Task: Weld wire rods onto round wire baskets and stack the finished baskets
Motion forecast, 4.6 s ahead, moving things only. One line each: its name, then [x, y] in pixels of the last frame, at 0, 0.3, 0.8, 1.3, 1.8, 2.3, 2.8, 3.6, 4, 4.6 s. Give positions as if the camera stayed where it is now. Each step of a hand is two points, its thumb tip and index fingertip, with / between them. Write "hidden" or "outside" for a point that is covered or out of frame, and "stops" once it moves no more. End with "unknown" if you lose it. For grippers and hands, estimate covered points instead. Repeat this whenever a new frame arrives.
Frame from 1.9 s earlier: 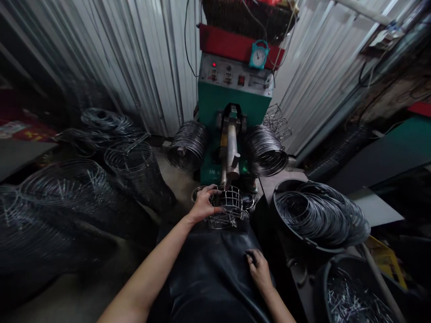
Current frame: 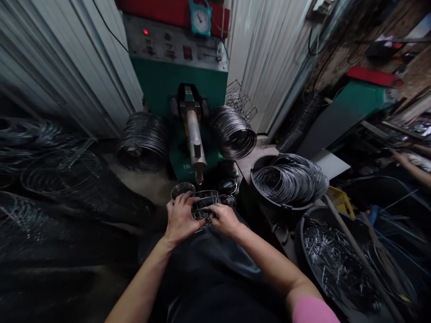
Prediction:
round wire basket: [203, 208] [204, 208] [203, 203] [200, 199] [198, 195] [196, 188] [194, 190] [203, 209] stops
left hand: [200, 217]/[199, 200] [200, 214]/[199, 196] [198, 209]/[195, 191] [198, 201]/[195, 185] [198, 194]/[193, 179] [199, 183]/[189, 172] [189, 199]/[174, 183] [204, 218]/[197, 192] stops
right hand: [210, 215]/[202, 211] [211, 216]/[204, 210] [206, 208]/[200, 208] [205, 199]/[199, 200] [204, 193]/[199, 192] [219, 200]/[221, 198] [236, 218]/[234, 217] [212, 211]/[211, 209] [212, 213]/[205, 214] [210, 219]/[203, 216]

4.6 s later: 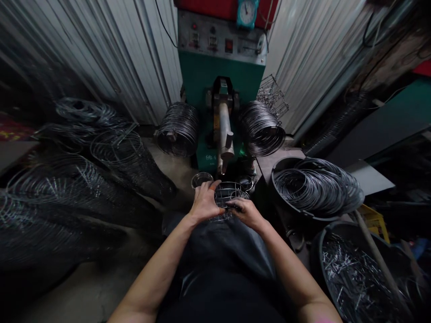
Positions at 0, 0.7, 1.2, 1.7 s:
round wire basket: [226, 201] [221, 189] [220, 185] [219, 179]
left hand: [223, 208]/[221, 181] [219, 192]/[217, 169] [221, 184]/[216, 164] [221, 178]/[214, 157]
right hand: [229, 209]/[224, 205] [224, 191]/[220, 191] [226, 184]/[221, 180] [241, 213]/[239, 213]

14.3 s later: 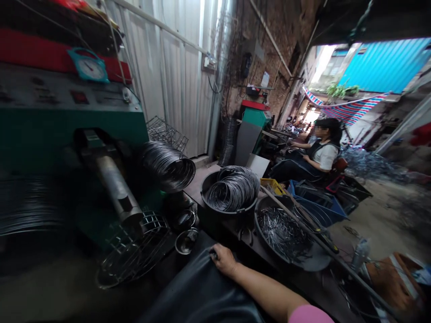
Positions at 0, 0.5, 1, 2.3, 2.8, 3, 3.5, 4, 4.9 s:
round wire basket: [133, 250] [133, 250] [133, 250] hidden hidden hidden [161, 263] [163, 264] [167, 268]
right hand: [213, 256]/[209, 253] [213, 257]/[208, 252] [213, 253]/[208, 251] [212, 261]/[207, 252] [211, 261]/[207, 252] [212, 261]/[207, 250] [203, 259]/[199, 253] [182, 256]/[177, 256] [177, 271]/[168, 273]

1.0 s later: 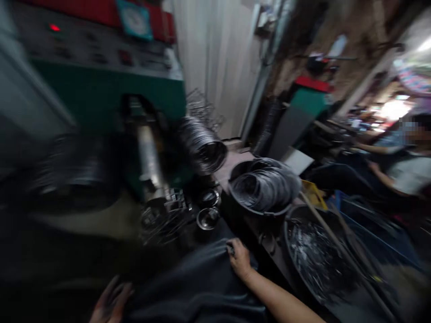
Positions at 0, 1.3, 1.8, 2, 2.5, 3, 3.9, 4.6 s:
round wire basket: [165, 218] hidden hidden hidden [180, 244] [182, 245] [185, 250] [171, 237]
right hand: [230, 249]/[226, 245] [227, 258]/[224, 246] [226, 257]/[224, 246] [227, 257]/[224, 244] [220, 262]/[217, 253] [200, 249]/[194, 248] [192, 264]/[183, 262] [173, 245]/[167, 244]

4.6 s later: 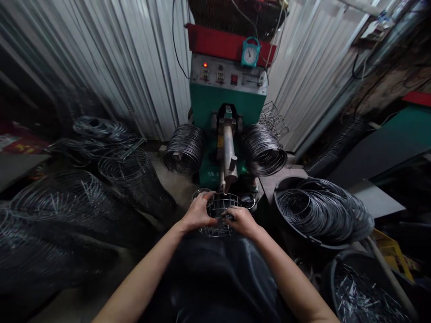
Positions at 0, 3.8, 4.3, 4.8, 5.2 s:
round wire basket: [220, 214] [212, 200] [217, 208] [223, 219] [226, 223]
right hand: [224, 219]/[221, 216] [253, 258]/[250, 248] [255, 254]/[253, 247] [253, 242]/[252, 233] [234, 230]/[232, 221]

